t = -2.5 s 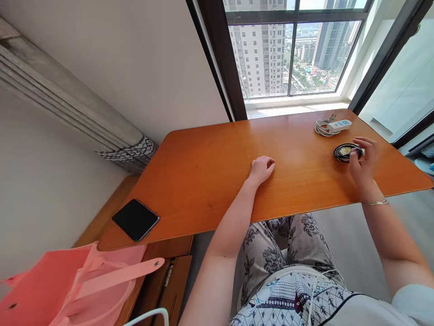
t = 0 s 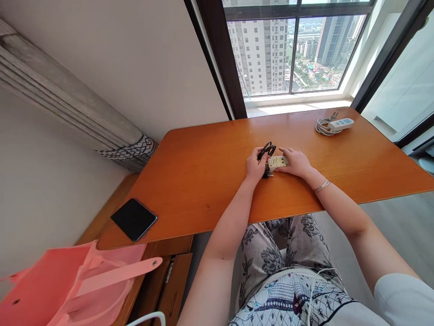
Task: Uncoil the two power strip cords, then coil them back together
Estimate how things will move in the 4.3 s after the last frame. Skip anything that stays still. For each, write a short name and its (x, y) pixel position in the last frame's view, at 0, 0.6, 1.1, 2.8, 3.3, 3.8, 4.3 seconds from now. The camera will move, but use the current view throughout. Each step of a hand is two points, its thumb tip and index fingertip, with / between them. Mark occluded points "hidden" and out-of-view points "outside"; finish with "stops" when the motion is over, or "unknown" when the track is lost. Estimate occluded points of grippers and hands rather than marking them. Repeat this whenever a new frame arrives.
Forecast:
cream power strip with black cord: (277, 162) (287, 145) (362, 124) (380, 151) stops
white power strip with white cord: (340, 124) (340, 124) (340, 124) (340, 124) (339, 128) (302, 145) (273, 151)
left hand: (266, 153)/(266, 151) (236, 147)/(236, 149) (230, 143)/(226, 140) unknown
right hand: (275, 170)/(278, 148) (283, 152)/(288, 140) (349, 127)/(363, 126) (329, 139)/(331, 131) (317, 139)/(322, 136) (288, 131)/(288, 136) (274, 148)/(274, 156)

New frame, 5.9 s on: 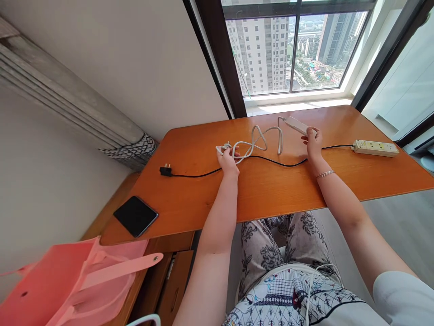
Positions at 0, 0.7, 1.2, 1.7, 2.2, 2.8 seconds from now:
white power strip with white cord: (299, 126) (350, 118) (359, 129) (372, 137) (354, 134) (352, 133)
left hand: (227, 147)/(220, 144) (203, 148)/(196, 145) (188, 152)/(189, 148) (194, 150)/(200, 148) (202, 146)/(207, 147) (199, 144)/(208, 147)
right hand: (309, 126)/(308, 129) (362, 133)/(351, 128) (381, 131)/(377, 130) (386, 142)/(383, 135) (322, 132)/(319, 126) (288, 151)/(284, 156)

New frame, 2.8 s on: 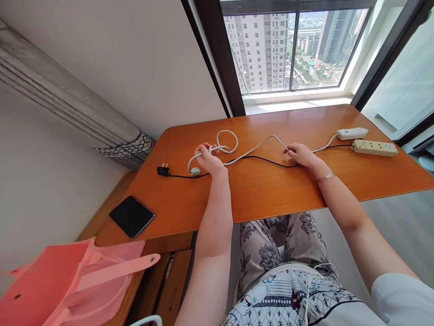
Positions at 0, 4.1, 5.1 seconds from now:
cream power strip with black cord: (375, 148) (377, 149) (342, 168)
white power strip with white cord: (352, 133) (340, 130) (294, 143)
left hand: (197, 143)/(206, 146) (207, 138)/(194, 141) (280, 158)/(275, 163)
right hand: (288, 151)/(283, 155) (340, 104)/(340, 114) (379, 5)/(366, 41)

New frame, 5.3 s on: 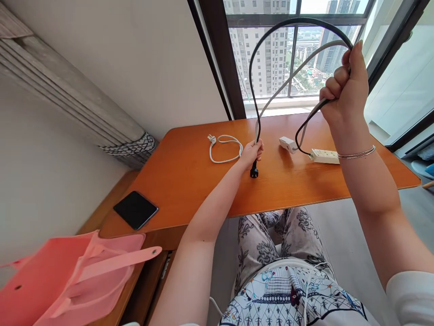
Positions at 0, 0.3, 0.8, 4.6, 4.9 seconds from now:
cream power strip with black cord: (325, 157) (317, 159) (313, 165) (329, 192) (310, 179)
white power strip with white cord: (288, 144) (287, 148) (286, 148) (314, 169) (299, 154)
left hand: (266, 136)/(261, 148) (291, 147)/(283, 137) (292, 146)/(282, 158) (273, 153)/(274, 148) (258, 136)/(255, 134)
right hand: (356, 25)/(348, 60) (335, 36)/(320, 77) (318, 63)/(316, 93) unknown

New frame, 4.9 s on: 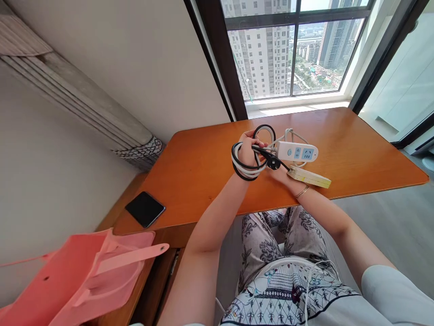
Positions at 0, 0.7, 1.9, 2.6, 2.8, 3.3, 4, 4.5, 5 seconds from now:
cream power strip with black cord: (309, 177) (293, 171) (316, 180) (314, 178) (315, 178) (313, 171) (317, 170) (319, 170) (298, 166)
white power strip with white cord: (298, 152) (278, 159) (296, 167) (277, 156) (278, 156) (274, 156) (274, 155) (277, 164) (270, 156)
left hand: (256, 136)/(253, 134) (256, 145)/(259, 139) (260, 144)/(252, 138) (268, 142)/(265, 147) (267, 142)/(265, 148) (270, 141)/(265, 149) (275, 153)/(266, 143) (281, 155)/(266, 151) (289, 156)/(267, 127)

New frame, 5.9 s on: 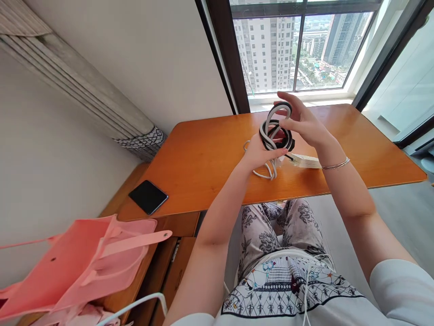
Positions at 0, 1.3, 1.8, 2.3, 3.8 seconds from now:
cream power strip with black cord: (305, 161) (273, 161) (251, 176) (235, 187) (185, 163)
white power strip with white cord: (277, 159) (250, 165) (228, 167) (235, 170) (204, 151)
left hand: (289, 149)/(281, 129) (229, 135)/(228, 138) (216, 148)/(218, 151) (216, 142)/(215, 140) (213, 158)/(211, 150)
right hand: (274, 123)/(272, 104) (274, 169)/(273, 151) (254, 183)/(251, 167) (237, 194)/(242, 168) (277, 161)/(275, 157)

